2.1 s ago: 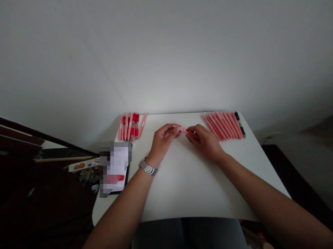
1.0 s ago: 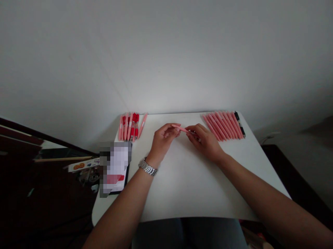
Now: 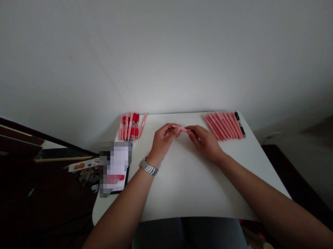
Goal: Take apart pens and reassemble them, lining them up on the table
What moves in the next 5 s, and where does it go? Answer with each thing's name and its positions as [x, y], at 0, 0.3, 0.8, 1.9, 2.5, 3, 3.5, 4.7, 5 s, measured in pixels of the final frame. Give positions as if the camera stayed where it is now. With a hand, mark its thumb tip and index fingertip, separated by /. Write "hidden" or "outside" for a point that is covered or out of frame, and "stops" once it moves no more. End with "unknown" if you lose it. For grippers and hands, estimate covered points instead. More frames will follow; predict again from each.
short pink pen grip section: [180, 128] [180, 128] [180, 128] [177, 125] [175, 125] [173, 124] [168, 123] [170, 130] [169, 130]
left hand: [180, 129]/[181, 128] [180, 129]/[180, 128] [179, 128]/[180, 127] [173, 125]/[175, 124] [172, 124]/[173, 122] [170, 123]/[171, 123] [165, 121]/[166, 121] [170, 132]/[173, 130] [170, 132]/[172, 131]

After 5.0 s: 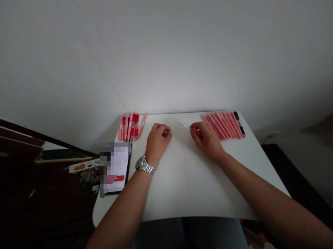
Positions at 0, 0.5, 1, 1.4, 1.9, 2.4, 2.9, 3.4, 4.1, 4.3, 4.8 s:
tiny metal pen spring: [181, 124] [181, 124] [180, 126] [178, 127] [178, 127] [177, 127] [173, 126] [170, 126] [165, 129] stops
left hand: [170, 132]/[172, 131] [167, 132]/[171, 129] [171, 126]/[172, 123] [178, 129]/[177, 126] [180, 130]/[179, 128] [179, 129]/[178, 129] [171, 124]/[169, 125] [170, 125]/[166, 124] [167, 130]/[166, 126] [164, 132]/[164, 128] [166, 132]/[166, 129]

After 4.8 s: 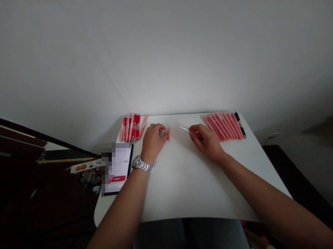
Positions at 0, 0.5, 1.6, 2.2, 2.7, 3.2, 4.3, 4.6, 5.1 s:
white pen ink refill: [186, 129] [186, 129] [186, 129] [185, 129] [183, 131] [182, 133] [162, 126] [159, 130] [160, 131]
left hand: [166, 133]/[166, 130] [167, 133]/[166, 129] [160, 131]/[165, 128] [177, 129]/[177, 126] [184, 136]/[184, 132] [185, 136]/[183, 134] [160, 121]/[158, 122] [158, 122]/[158, 121] [160, 126]/[159, 126]

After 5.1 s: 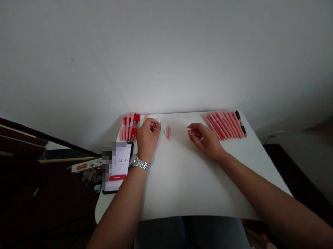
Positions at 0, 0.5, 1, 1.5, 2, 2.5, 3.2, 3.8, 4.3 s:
left hand: [159, 124]/[158, 124] [161, 128]/[160, 128] [162, 129]/[161, 130] [160, 130]/[161, 130] [161, 131]/[162, 131] [161, 130]/[162, 130] [176, 133]/[177, 129] [182, 137]/[182, 134] [179, 133]/[180, 132]

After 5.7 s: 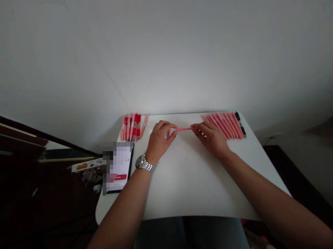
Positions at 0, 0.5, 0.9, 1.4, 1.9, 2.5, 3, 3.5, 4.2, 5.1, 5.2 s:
left hand: [175, 132]/[177, 128] [166, 132]/[173, 126] [167, 132]/[172, 127] [172, 134]/[174, 131] [173, 135]/[175, 132] [172, 135]/[175, 132] [172, 134]/[174, 132] [174, 135]/[176, 130] stops

